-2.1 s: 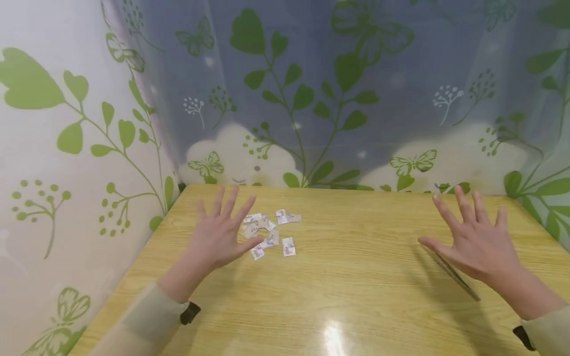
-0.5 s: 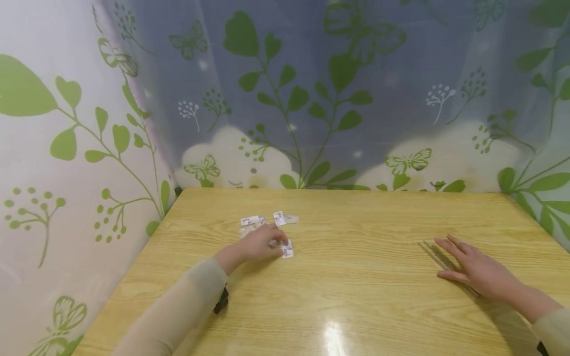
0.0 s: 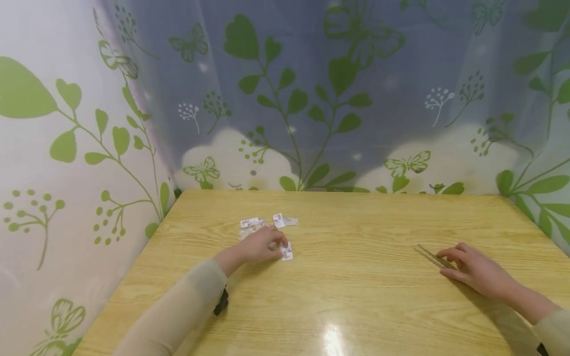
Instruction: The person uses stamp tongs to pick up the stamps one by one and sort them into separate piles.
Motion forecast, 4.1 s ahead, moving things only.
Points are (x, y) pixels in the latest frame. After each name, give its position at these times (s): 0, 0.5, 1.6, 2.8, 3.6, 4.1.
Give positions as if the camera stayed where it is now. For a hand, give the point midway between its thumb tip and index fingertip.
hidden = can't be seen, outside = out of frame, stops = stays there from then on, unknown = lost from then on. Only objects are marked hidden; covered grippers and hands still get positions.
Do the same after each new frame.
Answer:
metal stamp tongs: (442, 263) (436, 261) (405, 229) (318, 246) (306, 248) (318, 242)
white postage stamp: (287, 251) (287, 252) (286, 251) (287, 250) (287, 251) (297, 244)
right hand: (430, 259) (429, 260) (395, 226) (317, 244) (305, 244) (316, 237)

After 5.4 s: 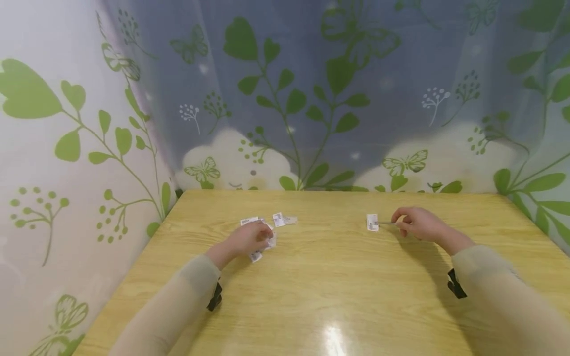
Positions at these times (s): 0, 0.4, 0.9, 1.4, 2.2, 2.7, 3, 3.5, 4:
metal stamp tongs: (393, 223) (391, 219) (397, 219) (342, 228) (306, 237) (291, 239) (288, 239) (295, 235) (315, 232)
pale pinkish postage stamp: (271, 240) (271, 240) (271, 240) (271, 240) (271, 240) (271, 239) (271, 239) (277, 239) (298, 235)
right hand: (388, 221) (386, 218) (390, 217) (339, 227) (305, 235) (292, 236) (291, 236) (297, 233) (316, 230)

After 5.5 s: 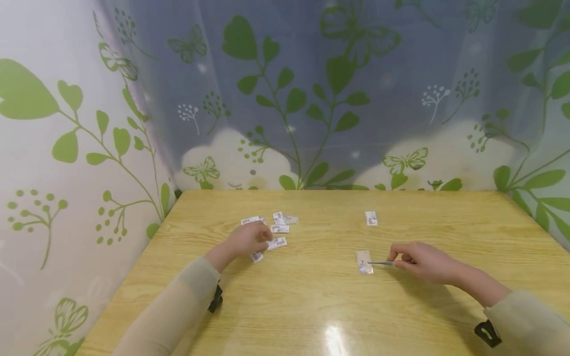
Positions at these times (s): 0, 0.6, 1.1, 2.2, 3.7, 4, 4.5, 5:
metal stamp tongs: (388, 263) (395, 264) (376, 242) (310, 232) (331, 244) (336, 255) (334, 267) (326, 270)
white postage stamp: (277, 243) (277, 243) (277, 243) (277, 243) (307, 248) (315, 258) (314, 265) (309, 268)
left hand: (271, 239) (271, 240) (271, 239) (271, 239) (293, 247) (304, 261) stops
right hand: (385, 259) (391, 260) (372, 240) (309, 230) (329, 242) (337, 251) (336, 264) (327, 266)

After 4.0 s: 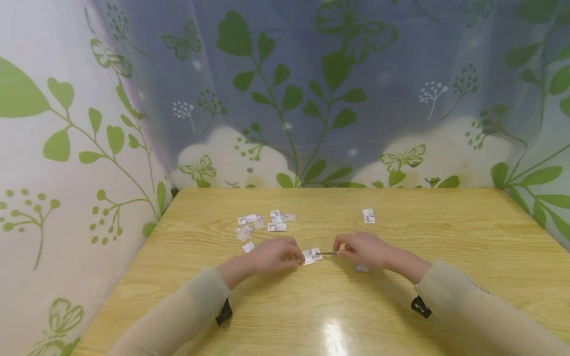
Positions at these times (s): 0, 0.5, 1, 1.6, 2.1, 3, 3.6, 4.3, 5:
metal stamp tongs: (333, 253) (331, 265) (323, 268) (327, 260) (346, 246) (403, 222) (397, 219) (395, 220) (325, 235)
white postage stamp: (312, 256) (311, 263) (306, 267) (306, 267) (323, 253) (378, 225) (374, 223) stops
left hand: (301, 259) (301, 259) (302, 259) (302, 260) (279, 245) (253, 248) stops
right hand: (334, 249) (333, 262) (324, 265) (328, 256) (346, 243) (398, 222) (392, 219) (391, 219) (325, 234)

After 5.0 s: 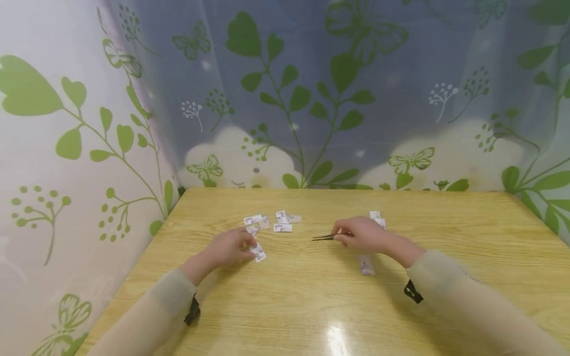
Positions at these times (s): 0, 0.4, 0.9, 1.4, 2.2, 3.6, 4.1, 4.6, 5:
metal stamp tongs: (331, 236) (303, 242) (283, 245) (276, 244) stops
right hand: (331, 235) (304, 240) (285, 243) stops

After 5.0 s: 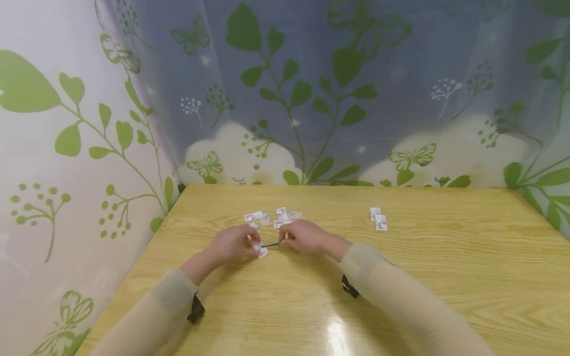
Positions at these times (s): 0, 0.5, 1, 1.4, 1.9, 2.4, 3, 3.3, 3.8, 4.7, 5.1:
metal stamp tongs: (278, 243) (322, 249) (336, 264) (334, 268) (337, 261) (363, 236) (388, 221) (394, 219) (395, 218) (384, 224) (381, 219)
white postage stamp: (261, 249) (299, 250) (314, 264) (314, 267) (314, 266) (338, 239) (363, 226) (369, 224) (371, 225) stops
left hand: (261, 245) (287, 246) (307, 263) (309, 265) (308, 263) (278, 223) stops
right hand: (282, 240) (323, 246) (336, 260) (336, 264) (338, 258) (365, 235) (387, 220) (391, 218) (392, 217) (381, 223) (377, 219)

